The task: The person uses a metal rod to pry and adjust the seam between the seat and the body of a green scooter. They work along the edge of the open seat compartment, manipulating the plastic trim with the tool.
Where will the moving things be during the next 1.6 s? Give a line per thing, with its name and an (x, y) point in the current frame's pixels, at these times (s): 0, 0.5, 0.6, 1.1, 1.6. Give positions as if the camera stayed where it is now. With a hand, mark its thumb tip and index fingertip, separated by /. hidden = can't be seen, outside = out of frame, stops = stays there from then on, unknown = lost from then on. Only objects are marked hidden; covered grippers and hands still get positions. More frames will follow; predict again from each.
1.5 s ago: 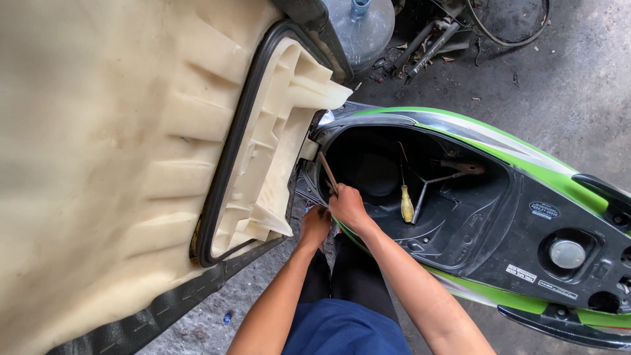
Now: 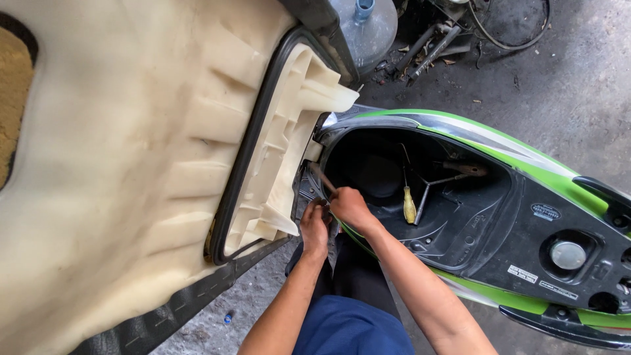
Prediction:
rusty metal T-handle wrench: (327, 184) (364, 193) stops
left hand: (320, 208)/(324, 202) (348, 234)/(350, 230) (348, 237)/(350, 231) (339, 235)/(341, 230) (335, 232)/(337, 226)
right hand: (333, 204)/(331, 203) (350, 207)/(345, 201) (349, 207)/(345, 201) (344, 206)/(342, 199) (343, 205)/(342, 199)

